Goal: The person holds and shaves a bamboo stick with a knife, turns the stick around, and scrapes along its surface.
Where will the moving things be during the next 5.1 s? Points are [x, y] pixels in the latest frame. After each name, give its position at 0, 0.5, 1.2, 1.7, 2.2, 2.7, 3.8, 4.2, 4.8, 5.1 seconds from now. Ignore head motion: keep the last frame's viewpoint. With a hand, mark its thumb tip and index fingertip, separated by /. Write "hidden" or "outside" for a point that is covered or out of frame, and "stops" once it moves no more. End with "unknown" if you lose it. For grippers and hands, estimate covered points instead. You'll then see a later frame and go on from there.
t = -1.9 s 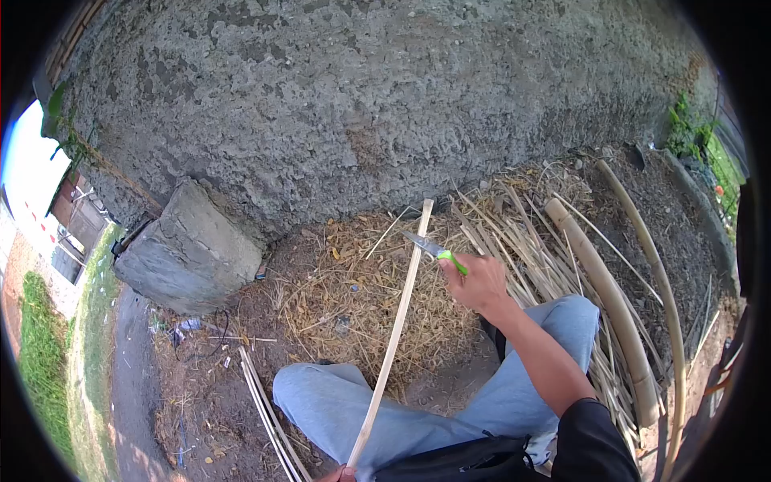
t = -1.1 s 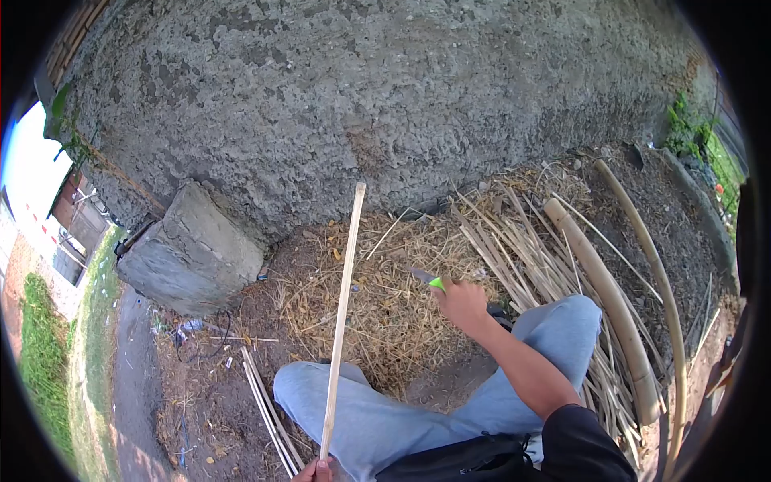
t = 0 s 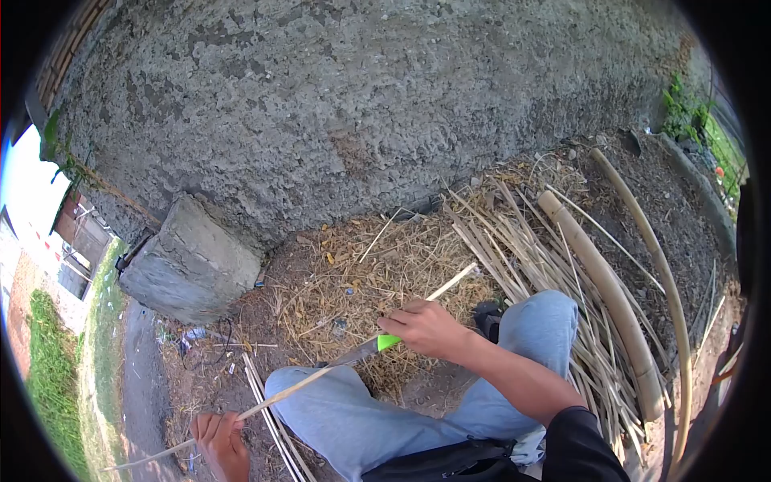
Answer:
long flat bamboo strip: [307, 381] [459, 133] [523, 161] [510, 164] [487, 164] [469, 177] [450, 178] [439, 183] [404, 244] [381, 299]
knife with green handle: [375, 345] [478, 225] [500, 226] [481, 237] [473, 241] [466, 241] [442, 247] [435, 245] [394, 337] [372, 370]
left hand: [237, 422]/[234, 412] [407, 345]/[384, 308] [417, 321]/[401, 306] [396, 315]/[397, 311] [401, 321]/[406, 321] [412, 331]/[420, 328] [420, 344]/[421, 337] [404, 359]/[416, 349] [369, 435]/[386, 437] [337, 459]/[357, 460]
right hand: [399, 332]/[384, 321] [444, 234]/[443, 234] [462, 230]/[460, 232] [437, 244]/[444, 244] [437, 242]/[436, 246] [437, 246]/[434, 249] [419, 254]/[420, 256] [412, 253]/[412, 250] [372, 341]/[385, 352] [353, 375]/[368, 383]

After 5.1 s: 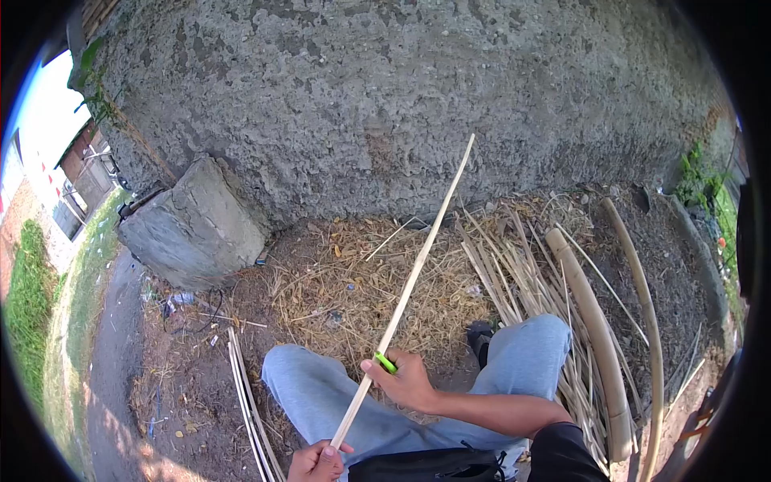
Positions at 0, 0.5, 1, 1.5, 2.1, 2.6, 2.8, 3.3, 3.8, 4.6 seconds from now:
long flat bamboo strip: [406, 293] [379, 318] [386, 329] [389, 326] [397, 319] [395, 322] [395, 321] [391, 313] [390, 316] [383, 323]
knife with green handle: [383, 360] [356, 427] [374, 427] [368, 448] [379, 425] [372, 428] [405, 368] [424, 315] [401, 346] [345, 441]
left hand: [336, 445]/[352, 449] [269, 429]/[337, 447] [287, 459]/[337, 459] [271, 461]/[342, 456] [326, 452]/[345, 451] [331, 457]/[341, 452] [331, 458]/[342, 454] [322, 454]/[327, 448] [327, 453]/[327, 444] [259, 460]/[321, 452]
right hand: [365, 362]/[376, 373] [367, 433]/[369, 422] [384, 439]/[392, 422] [381, 454]/[388, 439] [389, 433]/[396, 419] [386, 430]/[393, 416] [404, 388]/[414, 381] [425, 331]/[431, 330] [404, 366]/[412, 356] [357, 456]/[366, 438]

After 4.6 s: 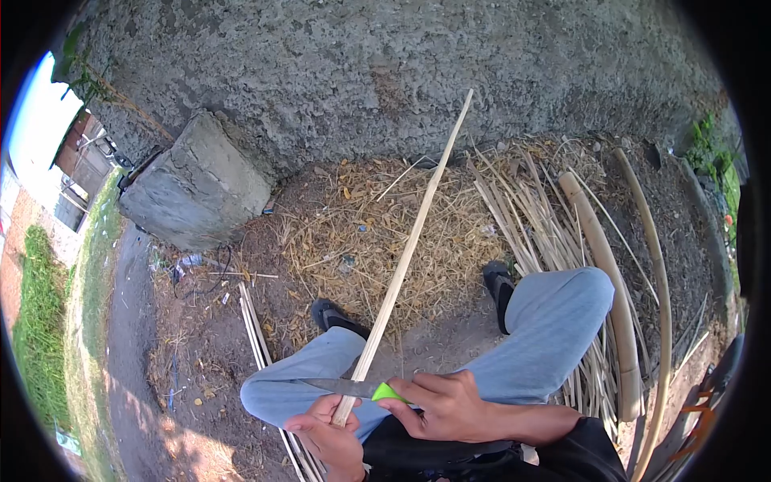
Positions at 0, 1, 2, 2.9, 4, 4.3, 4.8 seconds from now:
long flat bamboo strip: [408, 252] [413, 253] [419, 224] [503, 57] [387, 189] [409, 193] [403, 215]
knife with green handle: [372, 390] [389, 370] [483, 217] [509, 162] [454, 201] [469, 195] [420, 241]
left hand: [279, 422]/[346, 405] [311, 412]/[355, 397] [333, 382]/[343, 406] [341, 318]/[335, 314] [346, 346]/[357, 351] [356, 344]/[369, 342] [362, 347]/[374, 355]
right hand: [386, 407]/[395, 386] [407, 372]/[414, 357] [477, 218]/[468, 239] [482, 153]/[489, 168] [460, 216]/[468, 216] [475, 209]/[478, 209] [430, 254]/[435, 244]

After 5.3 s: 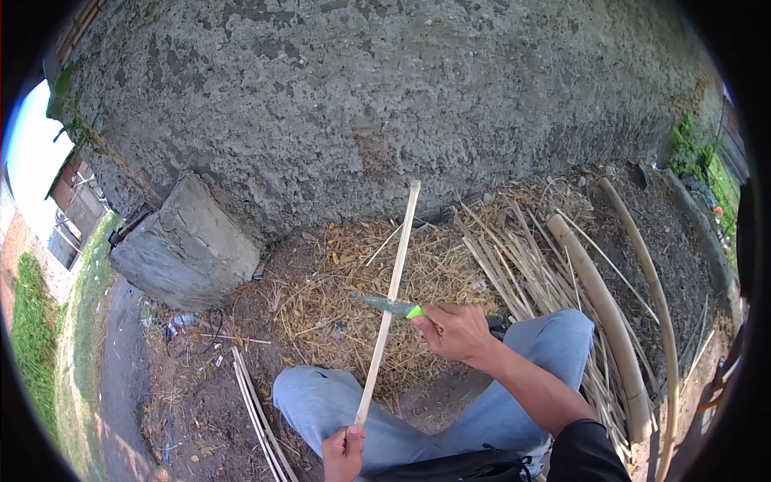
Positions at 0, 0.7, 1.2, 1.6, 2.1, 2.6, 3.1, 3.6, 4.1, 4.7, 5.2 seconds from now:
long flat bamboo strip: [390, 304] [391, 332] [390, 318] [387, 320] [395, 331] [402, 361] [397, 356] [401, 351] [399, 342] [389, 340] [388, 338]
knife with green handle: [407, 311] [418, 312] [401, 350] [400, 346] [421, 301] [455, 259] [424, 309] [456, 279] [455, 283] [445, 298] [442, 304]
left hand: [354, 430]/[362, 435] [343, 458]/[348, 462] [357, 449]/[363, 459] [356, 447]/[357, 462] [357, 458]/[359, 471] [350, 476]/[355, 481] [355, 473]/[361, 479] [358, 468]/outside [355, 460]/[371, 474] [349, 460]/[357, 479] [349, 461]/[352, 472]
right hand: [419, 320]/[426, 312] [429, 319]/[434, 313] [410, 358]/[418, 346] [409, 354]/[417, 344] [427, 315]/[437, 313] [459, 272]/[467, 276] [442, 312]/[451, 312] [464, 286]/[466, 291] [463, 293]/[465, 299] [453, 308]/[457, 306] [449, 315]/[453, 309]

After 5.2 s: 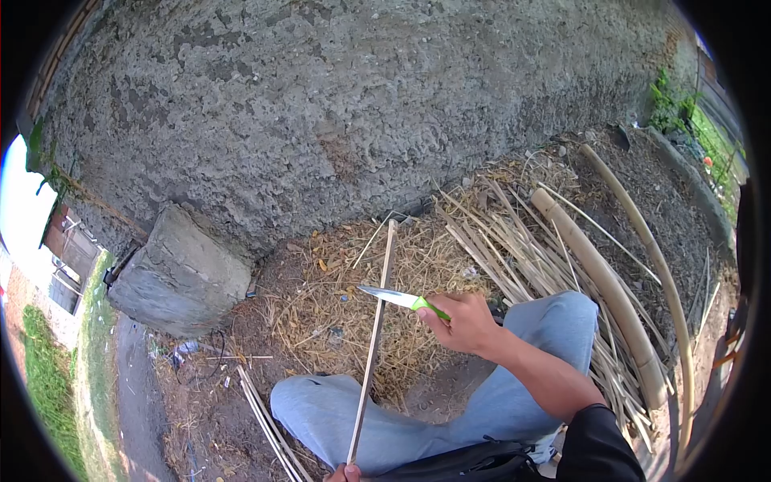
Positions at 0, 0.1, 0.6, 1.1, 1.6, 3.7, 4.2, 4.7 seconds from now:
long flat bamboo strip: [375, 340] [373, 340] [364, 342] [364, 337] [383, 349] [378, 373] hidden hidden
knife with green handle: [413, 302] [406, 316] [391, 339] [387, 352] [404, 314] [410, 267] hidden hidden
left hand: [352, 465]/[358, 475] [350, 465]/[351, 473] [354, 465]/[356, 470] [350, 466]/[358, 471] [356, 471]/outside [347, 481]/outside unknown
right hand: [421, 313]/[427, 306] [416, 324]/[423, 315] [398, 350]/[410, 335] [395, 362]/[403, 344] [410, 322]/[421, 311] [417, 274]/[426, 271] unknown

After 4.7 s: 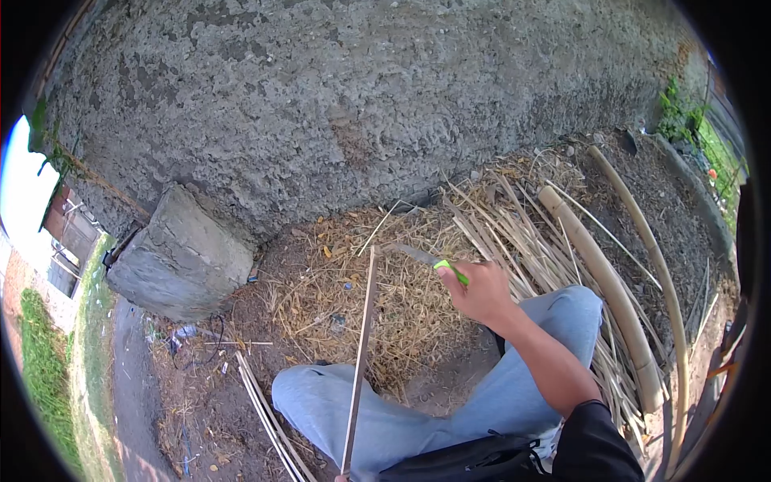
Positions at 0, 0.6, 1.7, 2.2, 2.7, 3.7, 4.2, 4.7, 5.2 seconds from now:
long flat bamboo strip: hidden [360, 327] [386, 335] hidden hidden [384, 354] [382, 354] [380, 355] [380, 346]
knife with green handle: hidden [414, 306] [418, 288] hidden hidden [418, 279] [432, 265] [446, 251] [432, 278]

